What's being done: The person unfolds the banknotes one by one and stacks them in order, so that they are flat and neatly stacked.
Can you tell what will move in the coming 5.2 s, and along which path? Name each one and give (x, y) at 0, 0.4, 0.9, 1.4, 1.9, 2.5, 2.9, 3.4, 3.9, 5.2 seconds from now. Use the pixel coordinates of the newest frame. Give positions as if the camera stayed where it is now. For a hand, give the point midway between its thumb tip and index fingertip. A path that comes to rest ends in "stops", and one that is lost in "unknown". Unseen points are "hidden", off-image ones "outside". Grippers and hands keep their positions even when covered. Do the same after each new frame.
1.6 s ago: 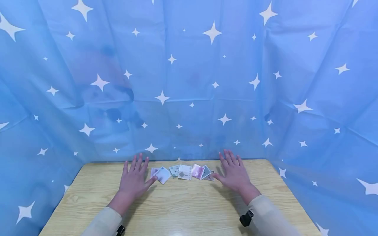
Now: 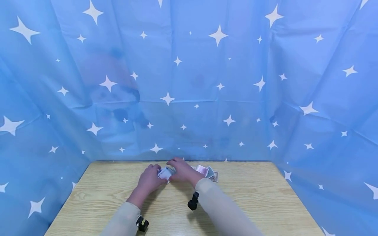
pale blue 10 banknote: (165, 174) (165, 174) (165, 174) (166, 172) (166, 170) (174, 173) (184, 182) (193, 193) stops
left hand: (168, 176) (168, 179) (168, 177) (167, 173) (166, 166) (174, 169) (185, 177) (193, 187) (193, 186) (195, 190)
right hand: (172, 172) (171, 174) (169, 176) (170, 174) (170, 164) (178, 166) (190, 175) (198, 186) (199, 185) (202, 185)

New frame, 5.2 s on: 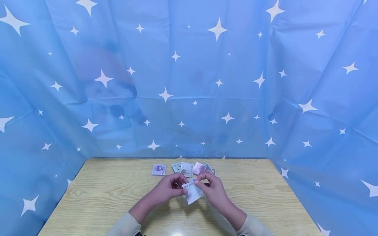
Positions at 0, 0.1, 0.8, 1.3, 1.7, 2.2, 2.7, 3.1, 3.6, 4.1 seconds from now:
pale blue 10 banknote: (193, 192) (194, 192) (190, 193) (190, 193) (191, 198) (191, 199) (190, 201) (191, 201) (185, 201) (185, 201)
left hand: (193, 188) (192, 188) (191, 185) (187, 185) (186, 191) (184, 194) (183, 195) (183, 193) (174, 175) (164, 165)
right hand: (200, 183) (200, 183) (204, 184) (204, 185) (204, 189) (203, 191) (204, 193) (204, 191) (192, 178) (173, 166)

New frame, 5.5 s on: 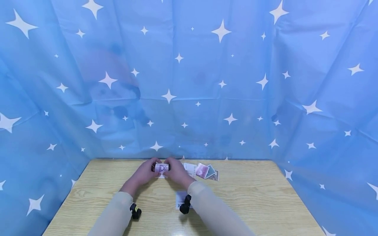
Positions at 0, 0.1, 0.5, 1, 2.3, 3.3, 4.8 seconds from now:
purple 5 banknote: (162, 169) (162, 168) (164, 169) (173, 177) (187, 187) (189, 189) (192, 192)
left hand: (165, 168) (165, 167) (167, 168) (176, 174) (189, 185) (190, 184) (190, 187)
right hand: (168, 169) (168, 168) (169, 167) (178, 173) (197, 182) (199, 184) (203, 185)

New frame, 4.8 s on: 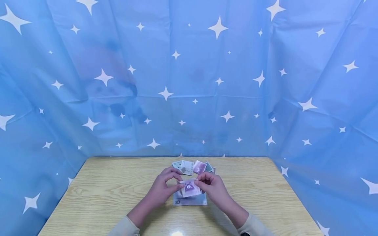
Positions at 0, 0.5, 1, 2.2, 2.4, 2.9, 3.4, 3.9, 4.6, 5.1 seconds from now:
purple 5 banknote: (190, 189) (185, 193) (188, 193) (190, 197) stops
left hand: (188, 184) (189, 185) (185, 187) (185, 193) (184, 193) (184, 193) (182, 189) (179, 166) stops
right hand: (200, 183) (201, 184) (206, 185) (205, 193) (204, 193) (204, 194) (206, 187) (192, 165) (182, 165) (183, 166)

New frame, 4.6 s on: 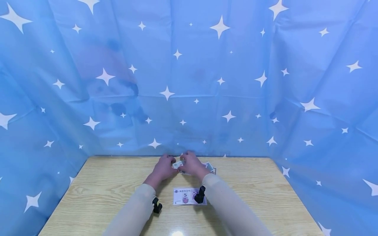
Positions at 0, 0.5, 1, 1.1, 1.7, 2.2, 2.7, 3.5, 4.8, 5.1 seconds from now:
pale green 2 banknote: (178, 165) (178, 165) (179, 165) (179, 165) (176, 160) (178, 162) (184, 169) (186, 184) (189, 181) (189, 187)
left hand: (181, 167) (182, 168) (182, 166) (181, 165) (179, 157) (181, 158) (186, 166) (191, 176) (190, 179) (191, 181)
right hand: (183, 164) (183, 166) (185, 163) (185, 162) (183, 156) (185, 157) (195, 166) (194, 178) (198, 179) (197, 182)

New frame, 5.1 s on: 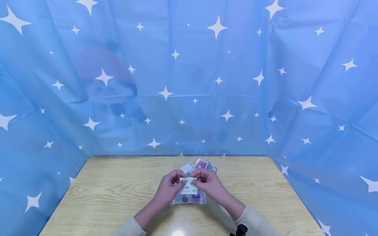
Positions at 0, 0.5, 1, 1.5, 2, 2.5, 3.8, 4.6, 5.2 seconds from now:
pale green 2 banknote: (188, 186) (189, 185) (190, 184) (191, 184) (189, 185) (186, 188) (189, 195) stops
left hand: (191, 180) (191, 179) (191, 179) (190, 182) (190, 183) (188, 182) (186, 191) (186, 193) (184, 188)
right hand: (196, 180) (199, 179) (199, 179) (202, 177) (203, 179) (205, 182) (205, 190) (206, 193) (205, 187)

